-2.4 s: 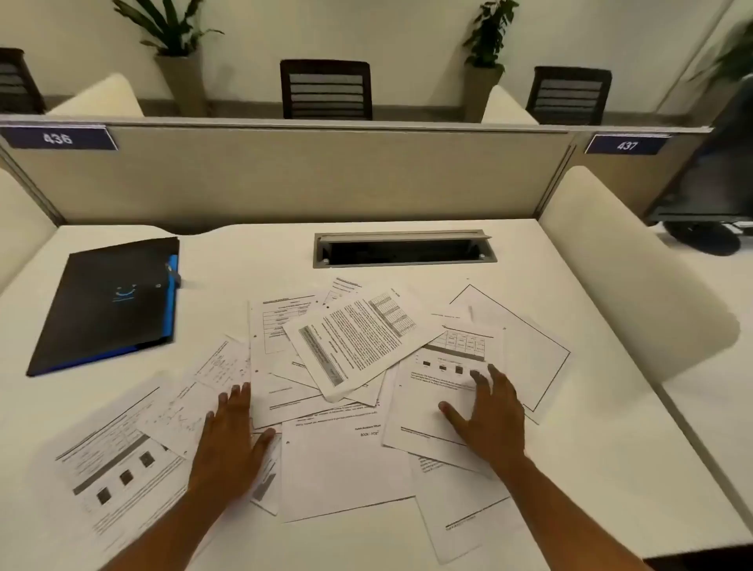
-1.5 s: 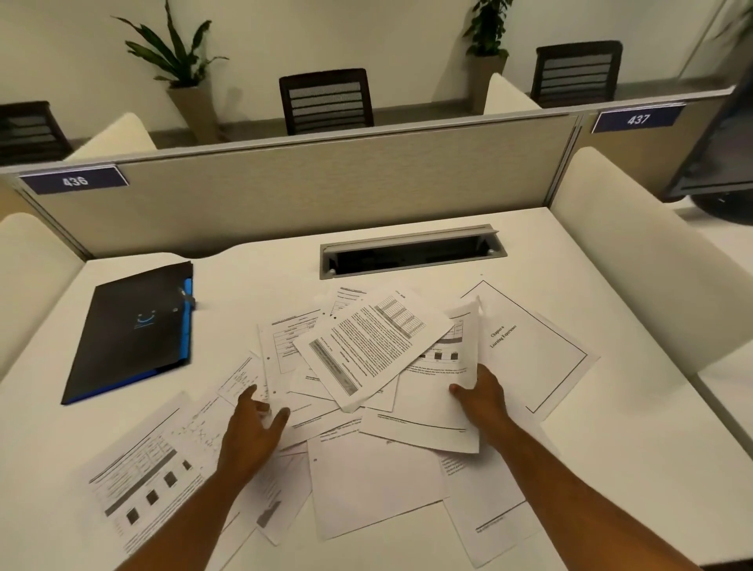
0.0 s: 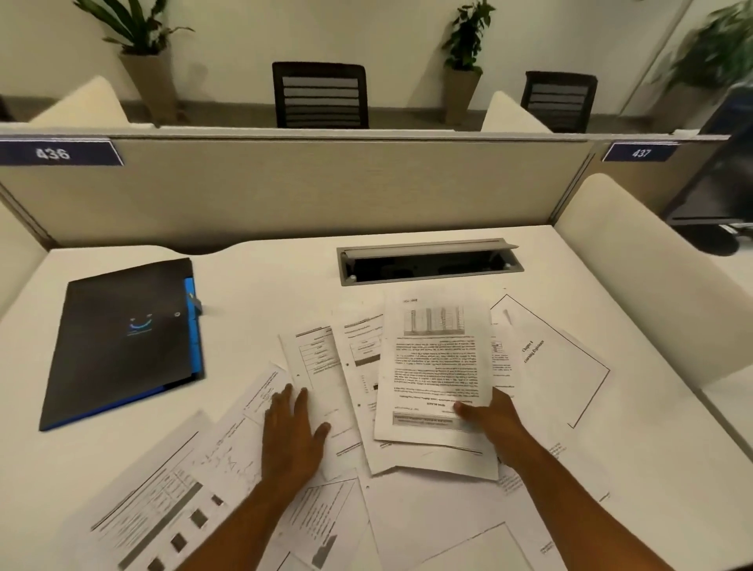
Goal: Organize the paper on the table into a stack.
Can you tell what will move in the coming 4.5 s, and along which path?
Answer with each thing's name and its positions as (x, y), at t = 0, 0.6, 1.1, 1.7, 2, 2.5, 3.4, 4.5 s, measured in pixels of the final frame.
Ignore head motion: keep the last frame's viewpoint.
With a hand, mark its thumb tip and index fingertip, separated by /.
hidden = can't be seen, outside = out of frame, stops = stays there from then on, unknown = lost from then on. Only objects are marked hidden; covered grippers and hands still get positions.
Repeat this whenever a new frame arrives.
stack of printed papers: (433, 371) (401, 388) (375, 409) (366, 392) (363, 386) (350, 342) (362, 374) (371, 381)
left hand: (325, 421)/(300, 387) (334, 408)/(294, 371) (322, 419)/(310, 387) (320, 411)/(300, 373) (320, 406)/(284, 369) (296, 367)/(276, 333) (314, 356)/(286, 341) (319, 393)/(311, 379)
right hand: (449, 410)/(458, 387) (425, 421)/(433, 392) (398, 442)/(397, 410) (389, 424)/(390, 398) (383, 423)/(388, 384) (384, 348)/(398, 321) (399, 374)/(425, 334) (402, 380)/(417, 360)

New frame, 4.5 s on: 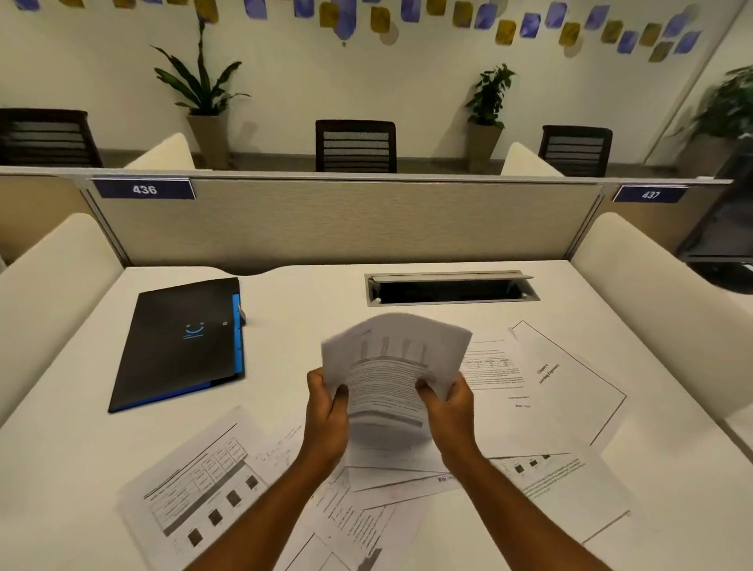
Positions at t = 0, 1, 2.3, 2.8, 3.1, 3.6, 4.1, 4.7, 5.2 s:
stack of printed papers: (392, 377) (315, 455) (320, 451) (323, 452) (322, 452) (330, 448) (378, 420) (389, 413) (391, 420)
printed sheets with text and table: (494, 377) (475, 377) (414, 388) (414, 385) (444, 367) (427, 368) hidden hidden hidden
left hand: (347, 382)/(342, 368) (270, 448)/(266, 441) (272, 451)/(264, 448) (280, 453)/(272, 446) (274, 453)/(269, 445) (297, 428)/(297, 430) (316, 435)/(302, 426) (334, 434)/(315, 424) (305, 462)/(293, 437)
right hand: (420, 378)/(433, 362) (445, 437)/(462, 411) (428, 408)/(460, 391) (432, 401)/(440, 386) (477, 389)/(480, 374) (453, 401)/(459, 388) (434, 408)/(441, 396) (441, 417)/(450, 403) (462, 413)/(477, 408)

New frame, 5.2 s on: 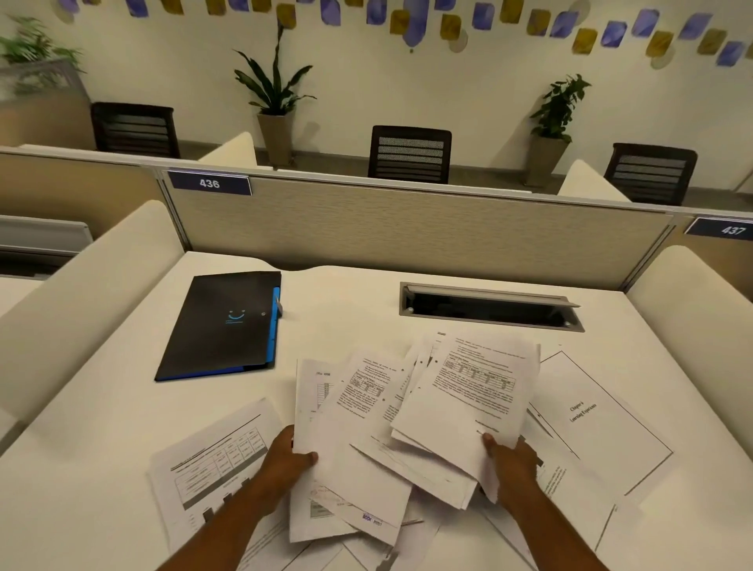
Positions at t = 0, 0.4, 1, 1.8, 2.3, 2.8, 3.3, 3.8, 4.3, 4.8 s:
stack of printed papers: (406, 433) (407, 428) (402, 402) (424, 368) (397, 392) (397, 392) (399, 393) (396, 399) (396, 392) (395, 375)
left hand: (317, 459)/(309, 433) (309, 446)/(302, 427) (303, 417)/(297, 402) (360, 374)/(348, 357) (359, 368)/(345, 351) (343, 372)/(335, 365) (343, 369)/(344, 359) (341, 377)/(339, 366) (347, 378)/(341, 367) (353, 385)/(343, 359)
right hand: (481, 438)/(498, 436) (478, 444)/(492, 433) (459, 430)/(466, 416) (451, 399)/(464, 374) (438, 372)/(450, 356) (438, 375)/(448, 366) (425, 378)/(438, 365) (425, 384)/(435, 374) (418, 381)/(428, 373) (418, 385)/(430, 371)

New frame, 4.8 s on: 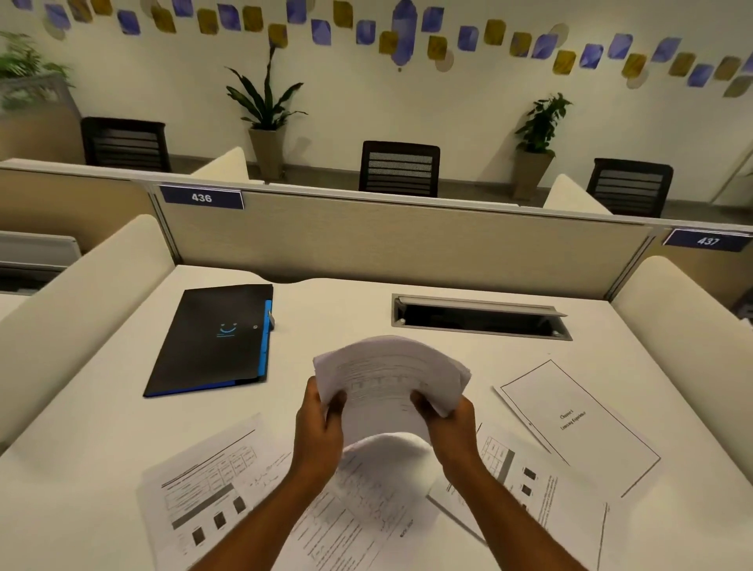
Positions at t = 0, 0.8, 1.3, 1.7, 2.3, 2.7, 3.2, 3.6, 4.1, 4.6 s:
stack of printed papers: (388, 386) (365, 385) (366, 381) (362, 389) (360, 402) (339, 369) (354, 387) (327, 395) (328, 398) (372, 508)
printed sheets with bar chart: (207, 489) (207, 489) (207, 489) (207, 489) (207, 489) (207, 489) (207, 489) (207, 489) (207, 489) (231, 507)
left hand: (347, 396)/(337, 371) (298, 381)/(291, 372) (312, 385)/(299, 373) (303, 394)/(294, 383) (295, 400)/(284, 392) (280, 382)/(269, 372) (294, 384)/(267, 349) (281, 400)/(280, 386) (283, 428)/(281, 414) (277, 537)/(251, 495)
right hand: (411, 395)/(423, 381) (455, 378)/(450, 364) (406, 391)/(421, 367) (408, 404)/(414, 388) (413, 414)/(421, 400) (393, 394)/(414, 397) (386, 392)/(393, 377) (360, 408)/(378, 395) (371, 419)/(374, 411) (400, 500)/(403, 490)

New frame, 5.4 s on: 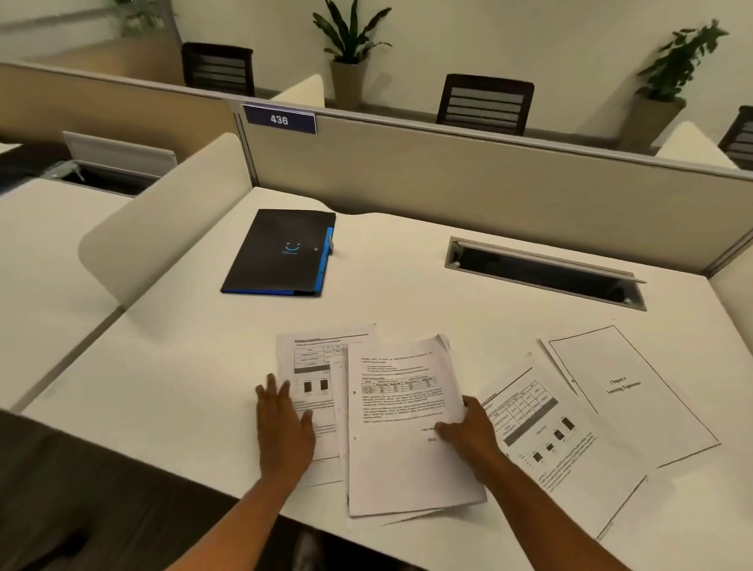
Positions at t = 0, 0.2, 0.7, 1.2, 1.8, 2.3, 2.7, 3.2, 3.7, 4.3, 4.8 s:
stack of printed papers: (407, 426) (419, 418) (386, 389) (345, 399) (352, 356) (372, 340) (368, 337) (363, 328) (371, 332) (375, 329) (387, 346)
printed sheets with bar chart: (318, 394) (321, 399) (298, 388) (282, 378) hidden hidden hidden hidden hidden hidden hidden
left hand: (309, 411)/(283, 381) (309, 421)/(257, 398) (284, 396)/(283, 404) (308, 386)/(293, 367) (326, 352)/(330, 330) (353, 329)/(351, 303) (347, 318)/(341, 296) (343, 305)/(334, 283) (354, 325)/(351, 305) (319, 320)/(316, 306) (327, 333)/(321, 316)
right hand: (438, 427)/(453, 403) (450, 422)/(452, 407) (412, 412)/(416, 395) (376, 415)/(382, 399) (368, 361)/(384, 347) (392, 342)/(415, 327) (392, 336)/(416, 324) (386, 325)/(408, 311) (384, 329)/(397, 318) (427, 359)/(437, 345) (437, 373)/(450, 359)

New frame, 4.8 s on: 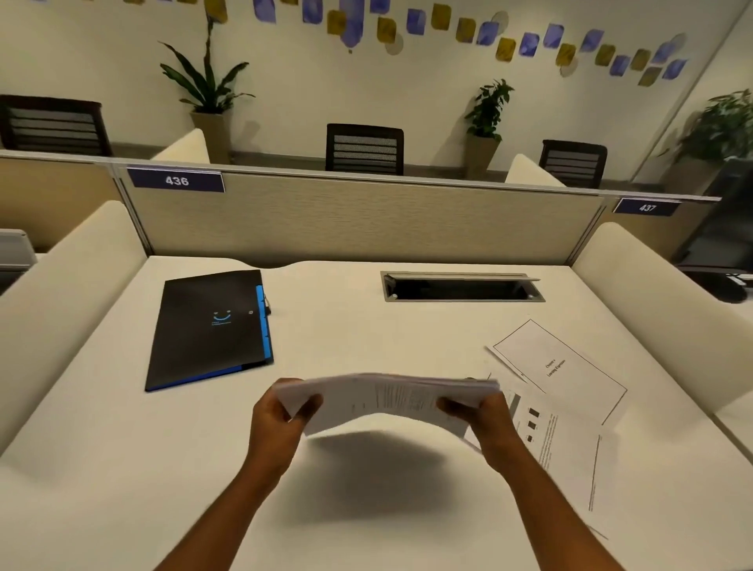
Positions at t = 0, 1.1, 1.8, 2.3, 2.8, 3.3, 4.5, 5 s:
stack of printed papers: (386, 396) (388, 365) (387, 367) (382, 371) (379, 376) (385, 383) (357, 387) (378, 381)
left hand: (321, 402)/(311, 386) (369, 413)/(354, 386) (364, 428)/(360, 409) (346, 391)/(337, 373) (347, 408)/(336, 387) (353, 424)/(342, 405) (312, 401)/(307, 394) (331, 419)/(305, 404)
right hand: (437, 407)/(442, 389) (415, 407)/(412, 385) (411, 422)/(409, 435) (423, 397)/(420, 381) (411, 407)/(405, 404) (400, 418)/(403, 420) (420, 355)/(447, 311) (410, 387)/(415, 371)

